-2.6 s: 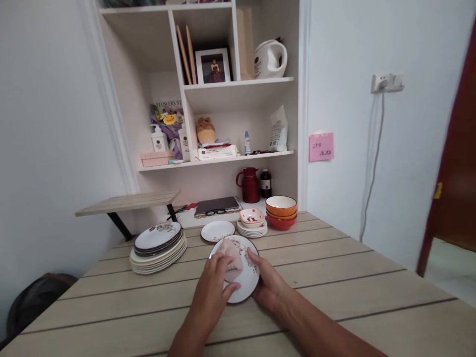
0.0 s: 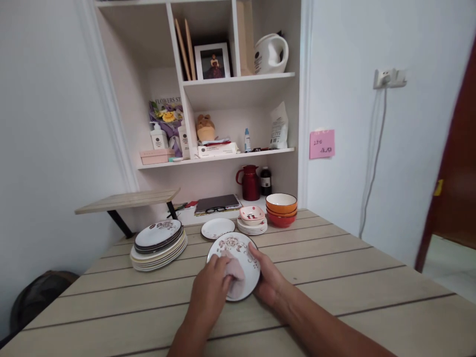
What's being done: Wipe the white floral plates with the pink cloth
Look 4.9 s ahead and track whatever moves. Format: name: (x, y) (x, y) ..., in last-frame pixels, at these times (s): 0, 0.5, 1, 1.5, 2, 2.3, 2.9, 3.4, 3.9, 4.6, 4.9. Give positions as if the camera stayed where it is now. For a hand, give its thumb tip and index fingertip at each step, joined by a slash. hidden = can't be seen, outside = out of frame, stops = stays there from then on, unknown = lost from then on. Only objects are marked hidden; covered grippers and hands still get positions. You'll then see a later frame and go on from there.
white floral plate: (234, 267) (228, 277) (229, 271) (231, 276) (231, 270) (235, 263) (234, 267) stops
pink cloth: (234, 275) (234, 266) (243, 277) (221, 266) (243, 271) (245, 266) (244, 268) (242, 267) (239, 274) (227, 264) (226, 260)
left hand: (226, 276)/(232, 263) (221, 269)/(227, 253) (233, 278)/(238, 265) (212, 266)/(213, 255) (238, 276)/(236, 252) (206, 252)/(195, 238) (215, 258)/(219, 251) (221, 266)/(224, 260) (221, 263)/(223, 256) (220, 258)/(227, 254) (220, 258)/(225, 255)
right hand: (246, 244)/(233, 250) (240, 248)/(227, 257) (243, 246)/(230, 254) (241, 248)/(229, 257) (244, 247)/(232, 252) (249, 244)/(235, 250) (246, 242)/(243, 243) (244, 239)/(251, 229) (245, 276)/(229, 264) (225, 268)/(226, 264) (232, 274)/(220, 258)

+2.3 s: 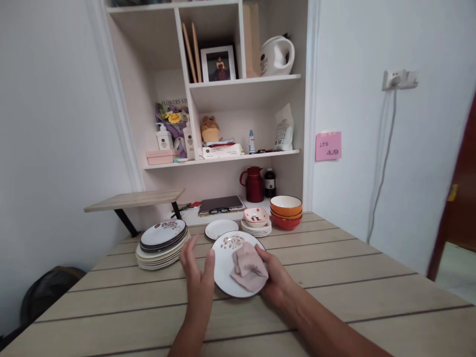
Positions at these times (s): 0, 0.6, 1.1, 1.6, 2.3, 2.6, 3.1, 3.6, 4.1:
pink cloth: (249, 268) (248, 270) (247, 269) (244, 275) (231, 265) (230, 261) (233, 270) (245, 264) (226, 255)
left hand: (210, 252)/(199, 238) (220, 259)/(222, 252) (225, 267)/(227, 261) (226, 264)/(227, 257) (224, 259)/(231, 255) (224, 259)/(229, 256) (226, 258)/(232, 253) (223, 260)/(224, 256) (224, 259)/(223, 253)
right hand: (253, 245)/(239, 251) (251, 244)/(247, 244) (249, 241)/(255, 231) (250, 277)/(233, 265) (229, 269)/(230, 265) (236, 275)/(224, 259) (240, 276)/(229, 271) (257, 273)/(242, 265) (230, 261)/(223, 255)

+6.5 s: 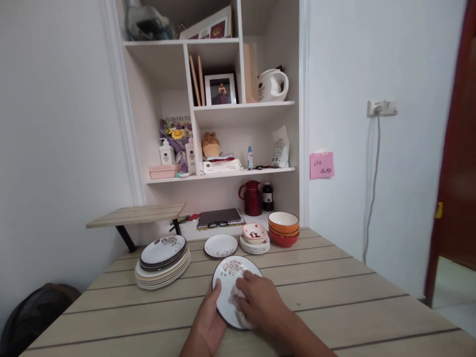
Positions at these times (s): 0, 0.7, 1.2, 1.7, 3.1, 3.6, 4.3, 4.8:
pink cloth: (239, 300) (243, 309) (235, 292) (228, 301) (235, 313) (246, 309) (241, 289) (237, 304)
right hand: (239, 301)/(239, 297) (242, 303)/(240, 303) (244, 289)/(235, 283) (231, 296)/(225, 294) (238, 297)/(227, 294) (256, 264)/(249, 254) (246, 286)/(238, 273) (237, 319)/(229, 301)

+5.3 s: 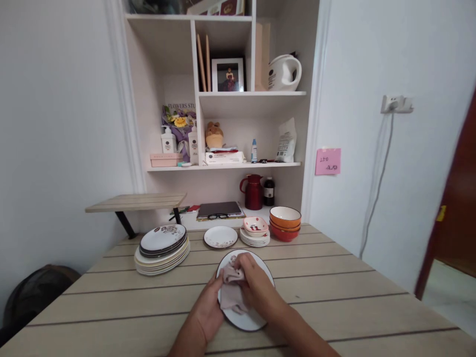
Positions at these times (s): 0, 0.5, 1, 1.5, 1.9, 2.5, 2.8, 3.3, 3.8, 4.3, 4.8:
pink cloth: (232, 288) (237, 275) (234, 290) (235, 274) (228, 296) (240, 288) (234, 270) (240, 278) (245, 269) (230, 282) (244, 300)
right hand: (248, 285)/(234, 272) (245, 276)/(239, 271) (244, 303)/(234, 292) (242, 286)/(239, 272) (233, 305)/(232, 289) (241, 294)/(240, 283) (239, 278)/(238, 266) (248, 292)/(241, 278) (261, 276)/(250, 266) (239, 291)/(235, 279) (247, 307)/(243, 294)

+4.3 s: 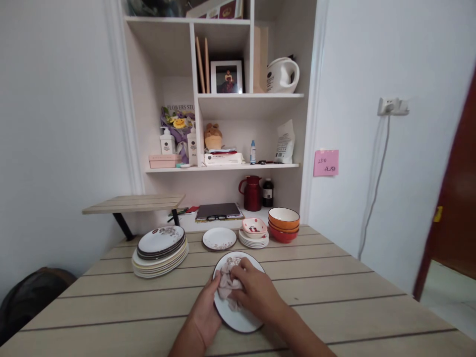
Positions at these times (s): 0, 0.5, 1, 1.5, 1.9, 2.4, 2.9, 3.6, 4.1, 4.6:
pink cloth: (229, 284) (243, 302) (241, 272) (227, 289) (243, 285) (233, 274) (233, 297) (252, 296) (230, 274) (245, 302)
right hand: (237, 294)/(233, 281) (246, 309)/(242, 296) (252, 282)/(245, 271) (234, 295)/(228, 282) (251, 295)/(246, 280) (239, 284)/(237, 270) (242, 304)/(233, 290) (262, 298)/(252, 290) (239, 279)/(232, 269) (252, 305)/(243, 296)

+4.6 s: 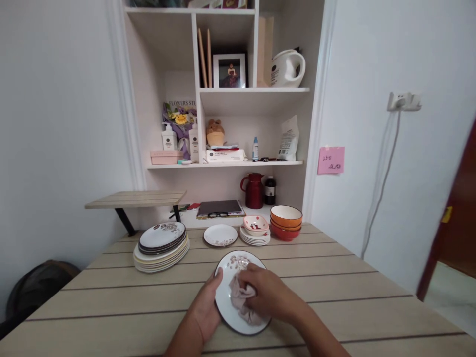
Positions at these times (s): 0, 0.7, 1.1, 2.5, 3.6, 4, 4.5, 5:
pink cloth: (245, 298) (252, 289) (228, 289) (245, 302) (231, 298) (241, 267) (239, 313) (249, 275)
right hand: (252, 302)/(243, 293) (258, 289)/(250, 279) (237, 292)/(230, 280) (252, 298)/(245, 288) (239, 297)/(232, 288) (253, 271)/(242, 261) (245, 310)/(236, 300) (260, 276)/(251, 268)

